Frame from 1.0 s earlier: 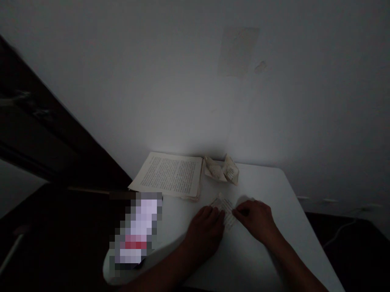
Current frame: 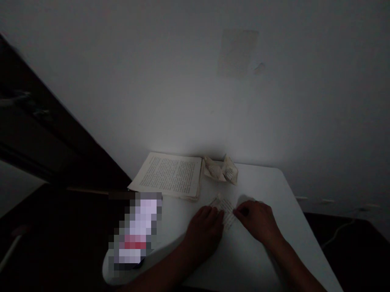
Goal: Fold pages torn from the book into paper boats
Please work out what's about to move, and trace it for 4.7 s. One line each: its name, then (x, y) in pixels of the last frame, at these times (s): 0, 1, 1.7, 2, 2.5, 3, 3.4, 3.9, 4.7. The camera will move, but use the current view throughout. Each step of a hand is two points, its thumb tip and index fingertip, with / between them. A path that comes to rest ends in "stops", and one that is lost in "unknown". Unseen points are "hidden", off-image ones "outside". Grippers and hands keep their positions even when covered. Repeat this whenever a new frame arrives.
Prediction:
left hand: (220, 225)/(225, 214) (219, 225)/(224, 214) (219, 227)/(223, 216) (213, 215)/(211, 199) (220, 214)/(216, 201) (216, 213)/(213, 200) (214, 209)/(212, 202) (211, 206)/(209, 206) (205, 205)/(208, 208)
right hand: (236, 210)/(238, 213) (237, 210)/(240, 212) (230, 210)/(232, 210) (228, 209)/(231, 202) (222, 212)/(224, 203) (225, 212)/(227, 205) (226, 211)/(228, 204) (229, 211)/(229, 202) (233, 211)/(229, 204)

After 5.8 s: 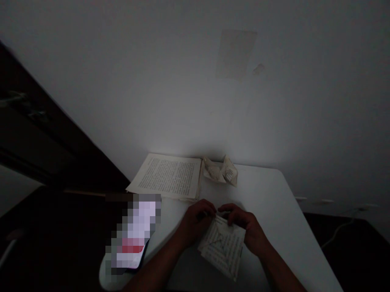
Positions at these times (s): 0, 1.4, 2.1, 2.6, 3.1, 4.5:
partly folded printed book page: (222, 245) (225, 209) (222, 218) (222, 217) (220, 208) (222, 212)
left hand: (212, 218)/(215, 219) (207, 217)/(208, 200) (212, 221)/(216, 222) (213, 223)/(216, 221) (207, 216)/(210, 213) (209, 210)/(205, 212)
right hand: (226, 233)/(230, 229) (231, 215)/(227, 208) (233, 210)/(230, 198) (239, 230)/(231, 220) (238, 221)/(233, 220) (235, 215)/(237, 220)

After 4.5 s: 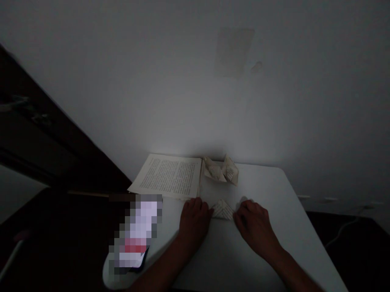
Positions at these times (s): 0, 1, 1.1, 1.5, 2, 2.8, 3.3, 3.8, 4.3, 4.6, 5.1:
partly folded printed book page: (222, 211) (223, 211) (224, 211) (224, 210) (224, 209) (224, 209) (225, 210) (228, 211) (231, 200) (228, 203) (226, 202)
left hand: (210, 210)/(206, 212) (212, 212)/(211, 213) (216, 216)/(216, 215) (219, 220)/(223, 214) (222, 230)/(229, 218) (222, 229)/(228, 219) (222, 228)/(227, 218) (226, 227)/(225, 219) (225, 205)/(225, 207) (227, 205)/(227, 206) (224, 204)/(225, 204)
right hand: (236, 214)/(238, 219) (237, 214)/(238, 219) (236, 214)/(237, 218) (236, 214)/(238, 218) (236, 213)/(237, 218) (231, 217)/(238, 220) (237, 221)/(240, 219) (239, 218)/(240, 221) (241, 199)/(242, 199) (230, 205)/(230, 206) (230, 204)/(231, 205)

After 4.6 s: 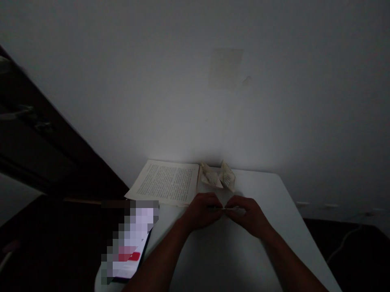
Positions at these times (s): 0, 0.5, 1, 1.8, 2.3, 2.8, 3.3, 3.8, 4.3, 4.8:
left hand: (223, 212)/(223, 212) (220, 211)/(222, 211) (222, 211)/(223, 212) (222, 207)/(220, 211) (221, 208)/(219, 212) (222, 209)/(220, 211) (224, 211)/(223, 214) (225, 212)/(221, 214) (222, 210)/(219, 213) (222, 208)/(215, 213)
right hand: (226, 212)/(227, 213) (226, 211)/(227, 212) (226, 211)/(226, 213) (229, 208)/(229, 209) (232, 208)/(229, 211) (234, 207)/(231, 208) (229, 212)/(229, 214) (230, 212)/(230, 214) stops

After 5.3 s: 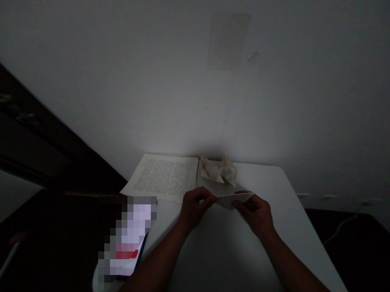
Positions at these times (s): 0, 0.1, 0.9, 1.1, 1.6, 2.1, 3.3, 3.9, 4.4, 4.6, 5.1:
partly folded printed book page: (231, 200) (231, 199) (232, 201) (231, 201) (230, 201) (229, 200) (226, 206) (224, 205) (226, 204) (225, 209) (224, 210)
left hand: (215, 196)/(211, 204) (214, 195)/(212, 204) (226, 213)/(225, 203) (226, 212)/(225, 203) (225, 211)/(224, 202) (223, 207)/(223, 202) (218, 199)/(219, 193) (219, 208)/(221, 192) (224, 207)/(222, 199) (227, 208)/(226, 205) (227, 210)/(221, 211)
right hand: (234, 203)/(235, 195) (234, 202)/(235, 193) (233, 205)/(231, 191) (233, 205)/(231, 189) (233, 206)/(230, 190) (233, 206)/(230, 190) (232, 210)/(227, 193) (224, 224)/(222, 195) (228, 211)/(224, 212) (228, 210)/(229, 220) (228, 207)/(229, 213)

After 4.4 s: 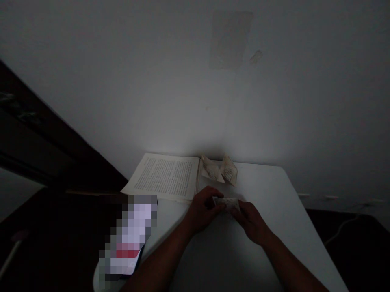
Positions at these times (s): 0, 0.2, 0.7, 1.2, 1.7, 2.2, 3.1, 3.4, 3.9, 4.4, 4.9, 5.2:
left hand: (225, 207)/(223, 199) (228, 209)/(227, 205) (228, 210)/(222, 211) (230, 217)/(225, 215) (225, 202)/(224, 205) (223, 200)/(225, 203) (228, 213)/(226, 196) (224, 203)/(225, 199) (225, 208)/(226, 200) (226, 209)/(232, 208) (226, 207)/(227, 210) (225, 209)/(226, 216)
right hand: (229, 211)/(225, 212) (229, 210)/(230, 220) (229, 208)/(230, 213) (234, 203)/(235, 209) (235, 202)/(233, 203) (238, 202)/(234, 199) (235, 202)/(230, 202) (239, 200)/(233, 199) (231, 206)/(230, 204) (230, 212)/(229, 206) (233, 206)/(232, 207) (229, 208)/(227, 210)

